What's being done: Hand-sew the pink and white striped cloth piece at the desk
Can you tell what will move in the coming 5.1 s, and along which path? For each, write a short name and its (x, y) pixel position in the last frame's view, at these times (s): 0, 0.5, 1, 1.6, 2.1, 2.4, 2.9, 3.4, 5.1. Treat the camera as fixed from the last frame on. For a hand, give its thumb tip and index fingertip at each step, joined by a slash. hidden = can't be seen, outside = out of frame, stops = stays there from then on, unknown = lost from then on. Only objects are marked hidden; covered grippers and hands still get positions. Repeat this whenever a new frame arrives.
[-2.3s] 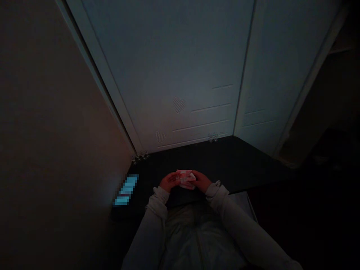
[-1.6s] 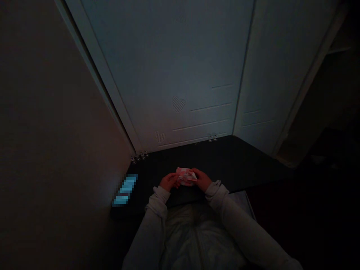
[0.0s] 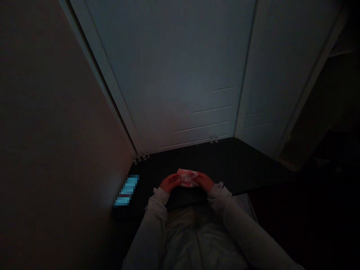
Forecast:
right hand: (191, 177)/(187, 174) (189, 180)/(186, 170) (190, 179)/(186, 174) (192, 176)/(188, 172) (193, 180)/(191, 174) (191, 184)/(188, 176) stops

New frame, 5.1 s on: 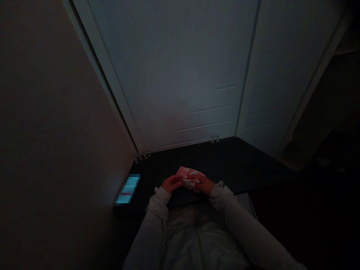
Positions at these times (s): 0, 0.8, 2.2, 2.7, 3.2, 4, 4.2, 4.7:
pink and white striped cloth: (189, 178) (189, 178) (188, 179) (188, 179) (188, 178) (189, 177) (189, 181) (190, 187)

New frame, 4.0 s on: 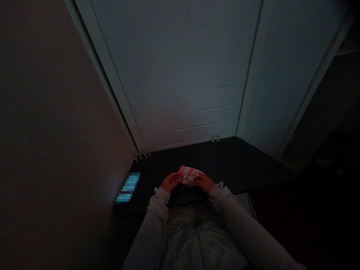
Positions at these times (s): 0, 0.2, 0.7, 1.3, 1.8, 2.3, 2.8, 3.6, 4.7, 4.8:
pink and white striped cloth: (189, 176) (189, 180) (190, 186) (189, 186) (191, 178) (185, 174) (188, 176) (187, 174) stops
left hand: (181, 180)/(180, 175) (181, 181)/(181, 175) (182, 183)/(181, 177) (182, 182)/(181, 176) (182, 182)/(179, 177) (182, 183)/(179, 176) (183, 185)/(181, 177) (173, 175)/(171, 171) (179, 179)/(179, 175) (179, 179)/(179, 176)
right hand: (192, 180)/(188, 179) (192, 180)/(187, 178) (191, 179)/(189, 183) (192, 179)/(189, 181) (198, 169)/(194, 170) (189, 180)/(187, 170) (189, 176)/(187, 177) (192, 180)/(188, 171) (192, 178)/(192, 173) (191, 178)/(192, 173)

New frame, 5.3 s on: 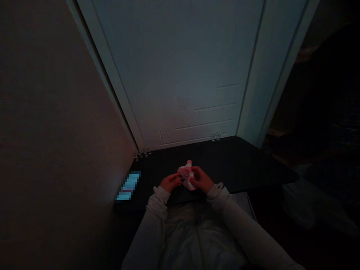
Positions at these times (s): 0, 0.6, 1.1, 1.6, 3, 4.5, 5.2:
pink and white striped cloth: (187, 175) (188, 178) (189, 177) (187, 173) (188, 175) (189, 181) (189, 184)
left hand: (180, 179)/(181, 174) (181, 179)/(181, 176) (181, 182)/(180, 176) stops
right hand: (190, 180)/(189, 171) (190, 182)/(188, 175) (190, 179)/(190, 179) (189, 177)/(188, 171) (191, 179)/(190, 175) (186, 178)/(188, 175) (186, 186)/(186, 182)

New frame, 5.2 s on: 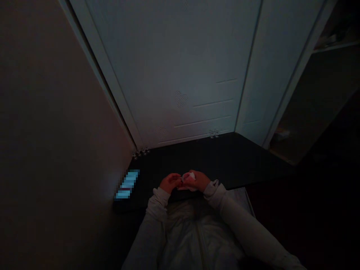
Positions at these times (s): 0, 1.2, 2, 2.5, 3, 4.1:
pink and white striped cloth: (188, 181) (188, 183) (189, 178) (188, 173) (187, 181) (188, 184)
right hand: (185, 183)/(186, 179) (186, 186)/(186, 179) (191, 172)/(188, 173) (195, 165)/(184, 165) (187, 180)/(184, 173) (186, 181)/(189, 179)

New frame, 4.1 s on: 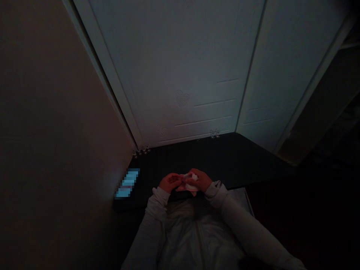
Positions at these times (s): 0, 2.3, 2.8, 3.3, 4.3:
pink and white striped cloth: (188, 183) (188, 171) (186, 174) (193, 168) (188, 181)
left hand: (182, 183)/(180, 177) (180, 172)/(177, 170) (180, 173)/(177, 170) (176, 172)/(173, 170) (176, 173)/(174, 172)
right hand: (186, 181)/(189, 179) (195, 162)/(185, 160) (190, 167)/(189, 166) (203, 162)/(201, 162) (190, 170)/(190, 167)

